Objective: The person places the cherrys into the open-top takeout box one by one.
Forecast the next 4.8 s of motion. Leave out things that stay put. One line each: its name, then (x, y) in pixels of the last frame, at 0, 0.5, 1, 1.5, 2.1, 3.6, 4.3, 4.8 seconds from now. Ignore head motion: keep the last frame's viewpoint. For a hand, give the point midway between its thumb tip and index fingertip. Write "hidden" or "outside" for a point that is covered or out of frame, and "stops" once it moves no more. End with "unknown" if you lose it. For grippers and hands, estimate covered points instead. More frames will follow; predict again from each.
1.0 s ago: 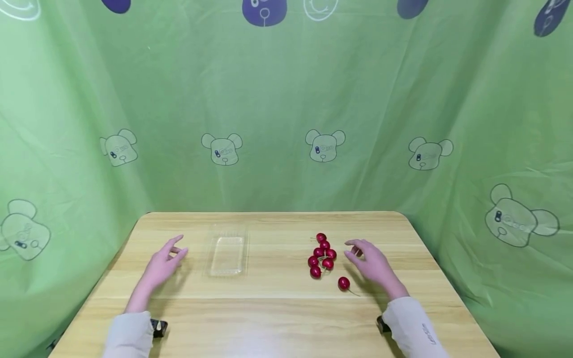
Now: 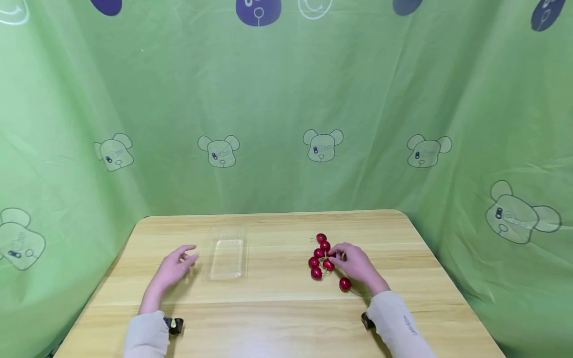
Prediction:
red cherry: (313, 263) (313, 263) (313, 263) (311, 263) (311, 264) (311, 255) (303, 250) (293, 248)
left hand: (212, 250) (215, 253) (217, 252) (220, 252) stops
right hand: (342, 255) (341, 257) (341, 258) (342, 260) (340, 258) (338, 245) (331, 241) (320, 239)

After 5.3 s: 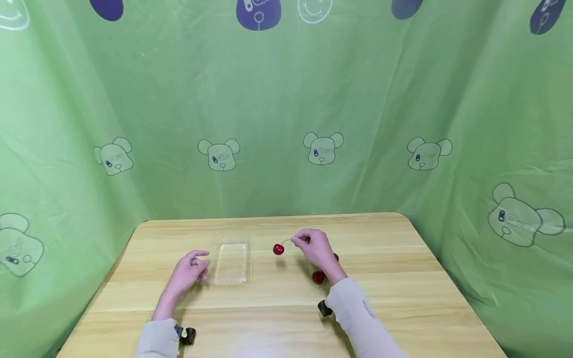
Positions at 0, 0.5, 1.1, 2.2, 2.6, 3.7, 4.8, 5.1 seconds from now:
red cherry: (278, 249) (265, 247) (249, 243) (240, 238) stops
right hand: (306, 239) (292, 237) (276, 232) (266, 228) stops

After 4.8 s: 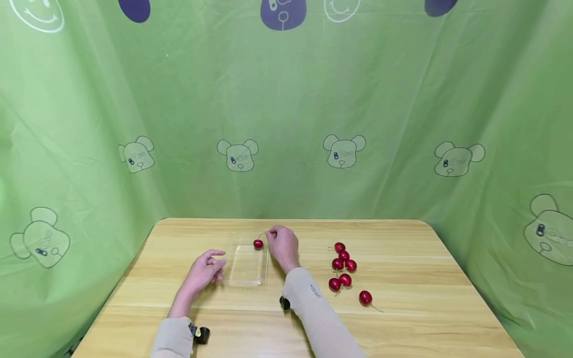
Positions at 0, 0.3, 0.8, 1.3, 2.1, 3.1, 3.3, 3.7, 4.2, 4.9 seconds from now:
right hand: (281, 232) (283, 232) (293, 233) (317, 242) (385, 274) (391, 305) (390, 307) (389, 311) (391, 311) (391, 302)

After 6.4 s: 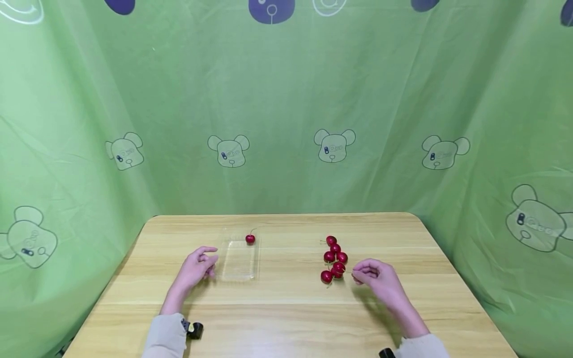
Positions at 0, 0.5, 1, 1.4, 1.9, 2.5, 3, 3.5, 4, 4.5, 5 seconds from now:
red cherry: (339, 267) (322, 261) (308, 255) (292, 251) (278, 247) (267, 245) (259, 241) (252, 238) stops
right hand: (366, 269) (350, 263) (335, 256) (320, 252) (304, 249) (293, 245) (284, 241) (276, 237) (274, 235) stops

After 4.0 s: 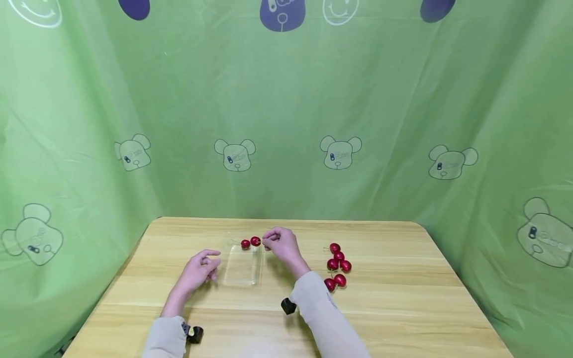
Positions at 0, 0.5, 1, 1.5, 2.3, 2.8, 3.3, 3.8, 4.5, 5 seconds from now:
right hand: (278, 240) (278, 236) (276, 236) (276, 237) (275, 237) (275, 236) (293, 234) (323, 234) (338, 239) (338, 244)

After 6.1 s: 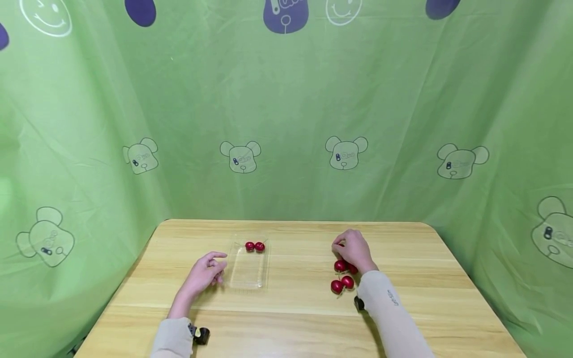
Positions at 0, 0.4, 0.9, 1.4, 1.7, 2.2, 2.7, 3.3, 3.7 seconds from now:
red cherry: (342, 244) (338, 242) (334, 240) (330, 239) (327, 237) (319, 233) (312, 230) (299, 229) (289, 230)
right hand: (347, 246) (349, 240) (350, 237) (347, 237) (346, 236) (338, 234) (330, 232) (317, 231) (308, 232)

